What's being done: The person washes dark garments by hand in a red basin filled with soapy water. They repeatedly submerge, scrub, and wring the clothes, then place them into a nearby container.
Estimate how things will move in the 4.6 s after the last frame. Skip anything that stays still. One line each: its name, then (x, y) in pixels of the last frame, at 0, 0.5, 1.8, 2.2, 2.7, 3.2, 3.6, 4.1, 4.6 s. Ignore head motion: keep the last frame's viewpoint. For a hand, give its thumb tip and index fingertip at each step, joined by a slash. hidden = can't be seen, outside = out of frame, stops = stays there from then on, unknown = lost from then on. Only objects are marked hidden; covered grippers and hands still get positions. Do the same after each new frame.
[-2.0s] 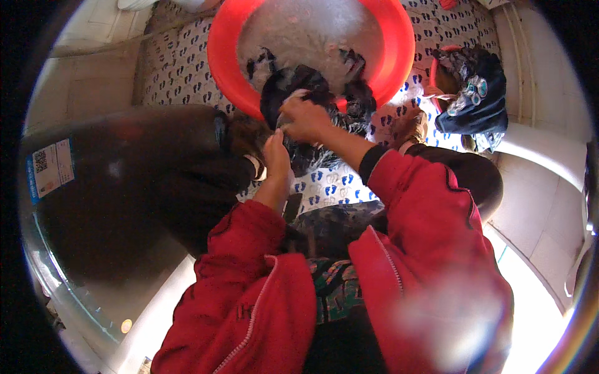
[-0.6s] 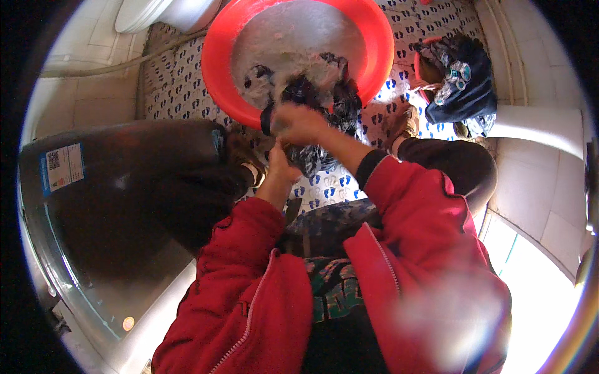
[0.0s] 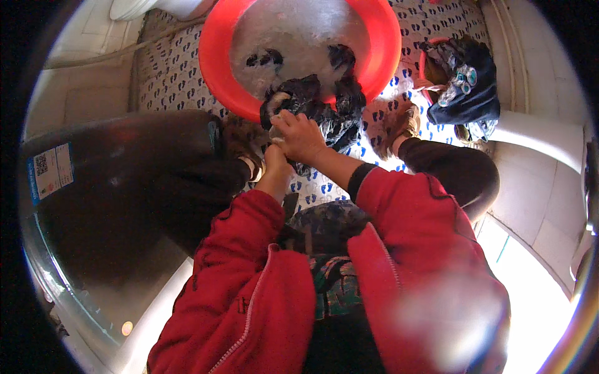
wet black garment: (318, 108) (329, 107) (306, 112) (305, 123) (315, 129) (311, 128) (320, 106) (311, 129) (300, 135)
soap bar in a pale mesh bag: (277, 133) (289, 114) (335, 90) (306, 92) (306, 95) (340, 99) (342, 82) (344, 54) (300, 105)
left hand: (274, 132)/(284, 130) (273, 118)/(279, 123) (311, 135)/(314, 127) (312, 163)/(313, 155) (304, 121)/(289, 108) (294, 109)/(295, 102) (308, 87)/(324, 77) (284, 132)/(303, 125) (272, 137)/(284, 134)
right hand: (279, 139)/(279, 116) (292, 125)/(293, 106) (322, 88)/(326, 76) (303, 103)/(305, 87) (300, 106)/(306, 86) (338, 86)/(337, 84) (314, 94)/(305, 91) (329, 60)/(334, 46) (295, 116)/(294, 103)

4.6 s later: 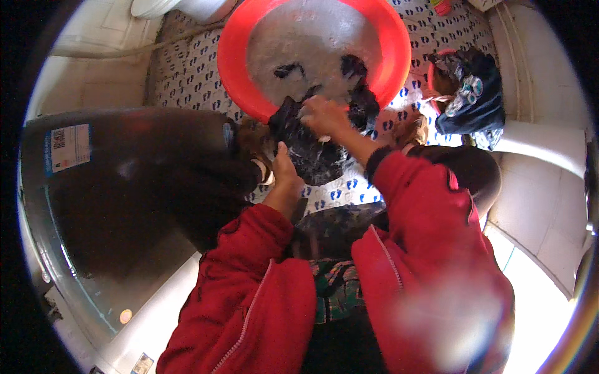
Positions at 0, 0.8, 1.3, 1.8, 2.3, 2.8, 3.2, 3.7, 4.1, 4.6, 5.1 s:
wet black garment: (309, 140) (301, 124) (315, 141) (315, 146) (328, 139) (312, 130) (320, 143) (335, 122) (344, 135) (334, 123) (347, 105)
soap bar in a pale mesh bag: (309, 112) (313, 120) (313, 111) (297, 118) (339, 93) (310, 102) (321, 119) (336, 113) (349, 108) (371, 100) (316, 114)
left hand: (282, 141)/(293, 140) (312, 139)/(288, 137) (288, 121)/(298, 120) (280, 115)/(296, 115) (313, 119)/(326, 122) (319, 142)/(314, 143) (303, 121)/(305, 125) (338, 165)/(343, 148) (341, 193)/(351, 156) (321, 147)/(320, 133) (333, 158)/(330, 153)
right hand: (304, 122)/(303, 110) (313, 131)/(313, 109) (309, 116)/(314, 97) (292, 123)/(292, 110) (324, 90)/(333, 83) (305, 117)/(309, 99) (320, 130)/(316, 112) (328, 145)/(320, 140) (344, 130)/(333, 118) (360, 107)/(354, 89) (315, 125)/(316, 111)

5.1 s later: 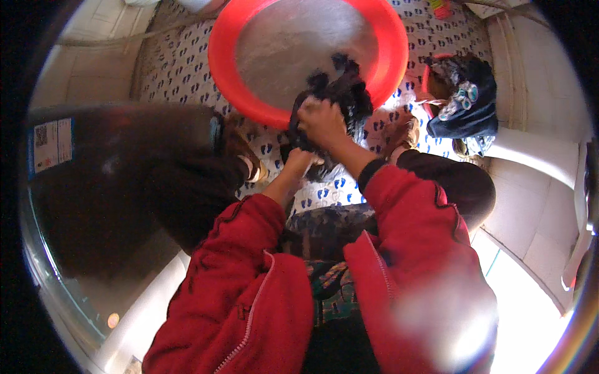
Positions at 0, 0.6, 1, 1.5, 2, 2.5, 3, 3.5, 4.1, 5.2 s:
wet black garment: (342, 103) (319, 124) (343, 102) (348, 111) (338, 99) (347, 110) (326, 131) (310, 130) (313, 135) (304, 130)
soap bar in a pale mesh bag: (309, 110) (328, 89) (308, 112) (305, 105) (314, 116) (299, 116) (340, 100) (349, 94) (344, 97) (308, 98)
left hand: (324, 157)/(321, 151) (327, 165)/(322, 153) (305, 132)/(310, 132) (332, 158)/(329, 157) (320, 136)/(321, 136) (334, 166)/(328, 160) (314, 138)/(315, 134) (261, 123)/(259, 123) (282, 118)/(276, 108) (305, 147)/(305, 139)
right hand: (307, 121)/(308, 107) (324, 103)/(325, 90) (311, 125)/(309, 108) (306, 122)/(304, 106) (320, 128)/(314, 109) (305, 128)/(298, 114) (340, 112)/(337, 93) (339, 105)/(345, 88) (339, 113)/(339, 97) (299, 114)/(300, 98)

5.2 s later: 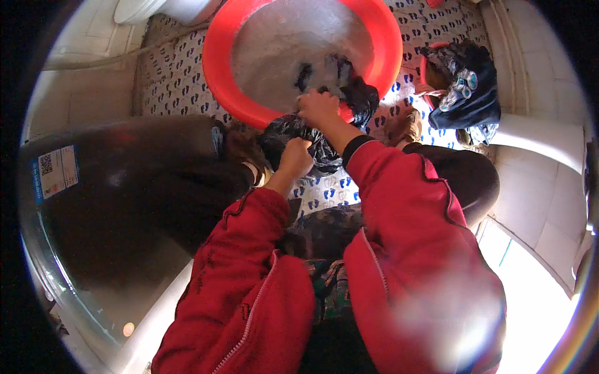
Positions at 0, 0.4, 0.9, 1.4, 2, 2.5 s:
wet black garment: (304, 133) (314, 150) (327, 122) (345, 119) (332, 150) (348, 113)
soap bar in a pale mesh bag: (305, 101) (318, 121) (356, 127) (294, 134) (319, 112) (307, 120)
left hand: (307, 150)/(306, 142) (307, 110)/(299, 116) (306, 94)/(309, 91) (299, 112)/(314, 109) (308, 117)/(322, 111) (322, 154)/(320, 142)
right hand: (297, 117)/(298, 102) (322, 135)/(315, 119) (351, 119)/(348, 112) (297, 142)/(300, 122) (315, 112)/(325, 95) (307, 130)/(307, 113)

